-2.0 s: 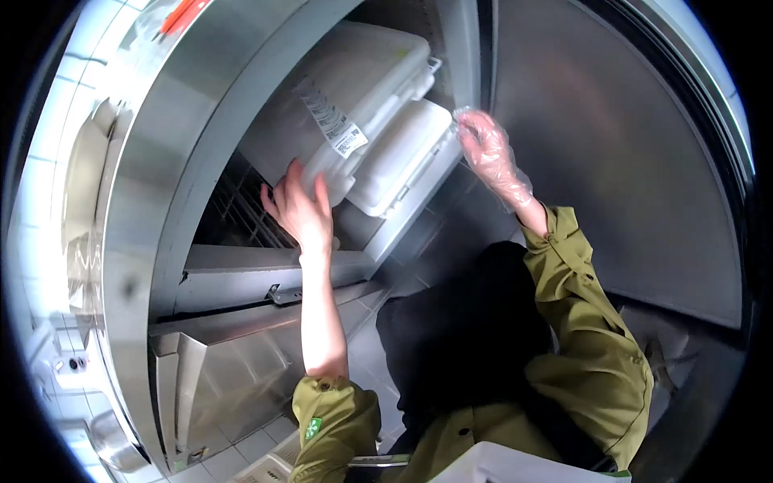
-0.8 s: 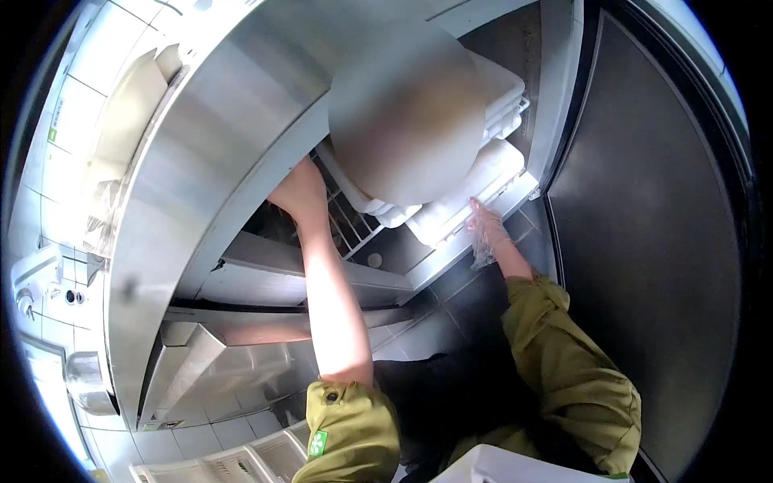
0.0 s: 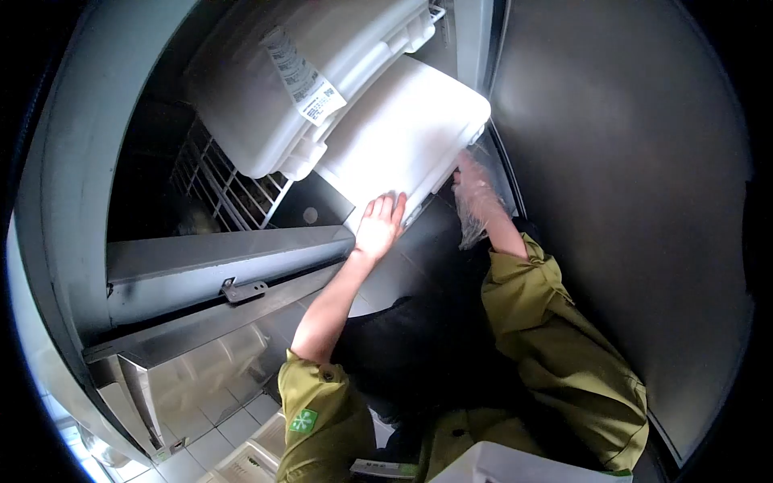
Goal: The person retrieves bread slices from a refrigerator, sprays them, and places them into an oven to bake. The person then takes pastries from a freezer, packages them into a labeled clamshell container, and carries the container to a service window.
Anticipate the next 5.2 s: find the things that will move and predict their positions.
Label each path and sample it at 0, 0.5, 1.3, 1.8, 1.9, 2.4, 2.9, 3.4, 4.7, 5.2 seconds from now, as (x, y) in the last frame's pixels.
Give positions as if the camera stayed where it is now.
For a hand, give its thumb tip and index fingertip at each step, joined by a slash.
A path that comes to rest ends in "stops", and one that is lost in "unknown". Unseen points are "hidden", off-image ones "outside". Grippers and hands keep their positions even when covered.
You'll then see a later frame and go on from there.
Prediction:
white pastry bin: (432, 181) (423, 151) (409, 157) (409, 157) (409, 157) (409, 157) (409, 157) (409, 157) (409, 157) (434, 171)
plain white bin lid: (405, 139) (377, 115) (358, 141) (365, 149) (362, 151) (356, 167) (359, 171) (348, 149) (396, 127) (403, 131)
small round yellow pastry: hidden (443, 136) (438, 126) (452, 123) (493, 132) hidden hidden hidden hidden hidden
left hand: (403, 225)/(402, 195) (322, 179)/(306, 182) (339, 208)/(335, 194) (363, 215)/(349, 191) (365, 213)/(350, 190) (378, 219)/(359, 198) (375, 214)/(362, 198) (354, 200)/(343, 185) (334, 184)/(320, 178) (363, 188)/(348, 194)
right hand: (460, 155)/(457, 161) (480, 131)/(485, 120) (431, 136)/(431, 119) (457, 138)/(472, 85) (522, 166)/(503, 16) unknown

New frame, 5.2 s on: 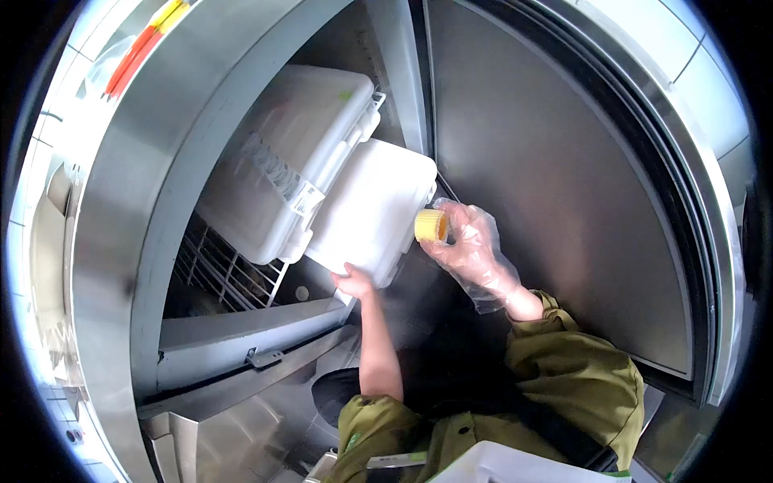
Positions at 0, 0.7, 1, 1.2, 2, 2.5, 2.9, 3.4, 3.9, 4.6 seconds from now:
beige clamshell container: (51, 235) (51, 235) (51, 235) (51, 235) (46, 245) (35, 249) (57, 240) (41, 270) (46, 269) (42, 262)
left hand: (348, 262)/(336, 269) (372, 281)/(358, 278) unknown

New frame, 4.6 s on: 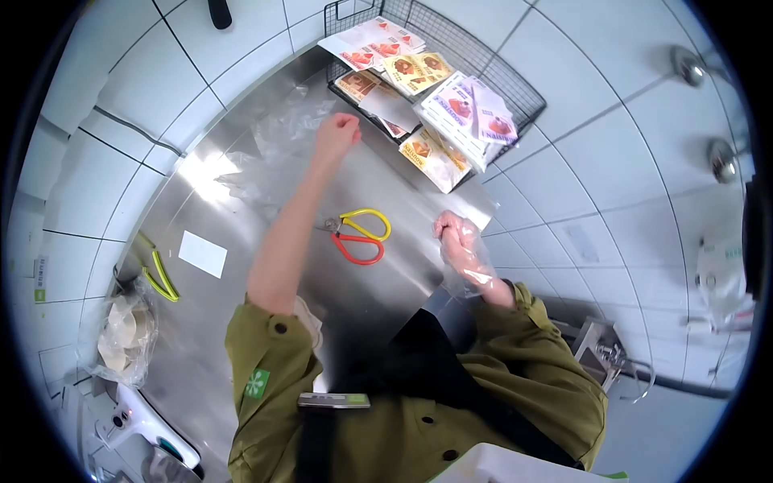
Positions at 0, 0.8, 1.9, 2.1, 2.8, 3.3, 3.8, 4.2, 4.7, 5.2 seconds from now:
orange sticker label: hidden hidden hidden hidden (254, 382) (257, 363) outside hidden hidden hidden
white sticker backing sheet: hidden (377, 89) (211, 244) (165, 274) (165, 290) stops
left hand: (355, 121)/(357, 124) (385, 100)/(370, 85) (203, 277)/(188, 270) (177, 306)/(158, 321) (260, 349)/(266, 345) (274, 340)/(262, 341) outside outside outside outside
right hand: (442, 228)/(436, 233) (399, 151)/(394, 140) (308, 181)/(302, 175) (271, 286)/(256, 287) (326, 317)/(315, 319) (347, 289)/(337, 288) outside outside outside outside

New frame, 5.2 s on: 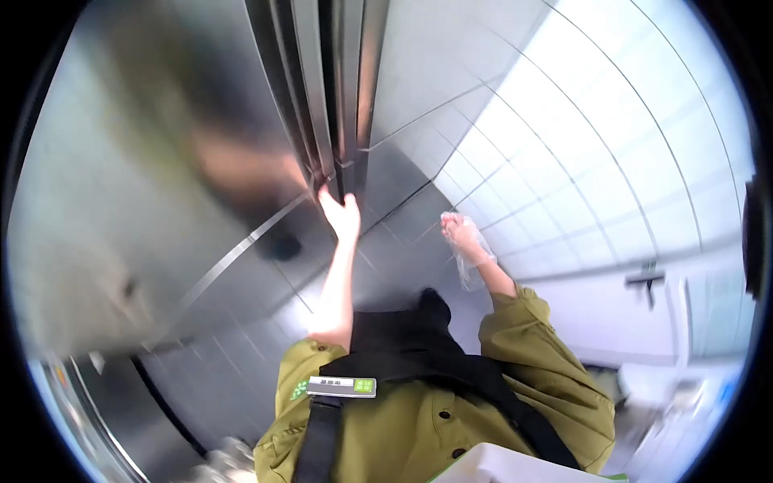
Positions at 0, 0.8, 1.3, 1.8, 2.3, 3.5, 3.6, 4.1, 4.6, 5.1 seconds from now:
short steel refrigerator door: hidden hidden hidden hidden hidden (94, 363) (94, 363) (94, 363) (95, 374) (101, 299)
upright steel freezer door: (312, 109) (286, 393) (253, 351) (250, 346) (250, 383) hidden hidden hidden hidden hidden
white cardboard box: hidden hidden (240, 115) (241, 103) (234, 167) outside outside (135, 445) (124, 447) (114, 385)
left hand: (350, 195)/(325, 180) outside (284, 393)/(279, 397) (288, 374)/(282, 381) (312, 404)/(305, 409) outside/(246, 471) outside (135, 460)/(135, 449) (122, 453)/(125, 447) (108, 387)/(113, 391)
right hand: (437, 219)/(436, 215) (316, 216)/(307, 211) (251, 114)/(244, 104) (218, 90)/(211, 76) (232, 165)/(222, 157) outside outside (79, 406)/(80, 407) (86, 403)/(87, 400) (67, 308)/(66, 296)

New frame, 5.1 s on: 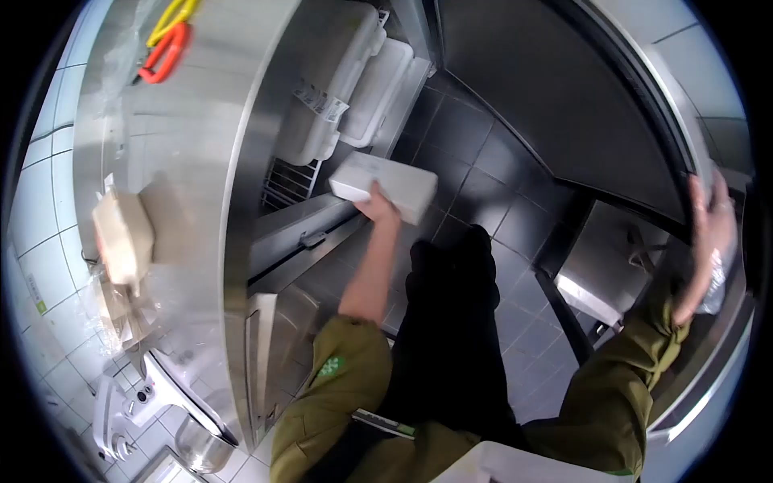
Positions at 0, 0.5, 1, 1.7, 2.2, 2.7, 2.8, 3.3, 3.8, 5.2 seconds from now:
beige clamshell container: (123, 239) hidden hidden (135, 236) outside outside outside outside outside hidden
short steel refrigerator door: (580, 103) (555, 70) (546, 98) hidden hidden hidden hidden hidden hidden hidden
orange sticker label: hidden hidden hidden (119, 238) hidden outside outside outside outside hidden
white cardboard box: (383, 186) (336, 163) hidden hidden hidden hidden hidden hidden hidden hidden
left hand: (372, 183)/(361, 186) (298, 172)/(291, 181) (466, 217)/(461, 209) (112, 241)/(136, 236) unknown
right hand: (696, 182)/(711, 171) (700, 137)/(713, 148) (662, 220)/(685, 208) (162, 322)/(161, 293) outside outside outside outside outside outside

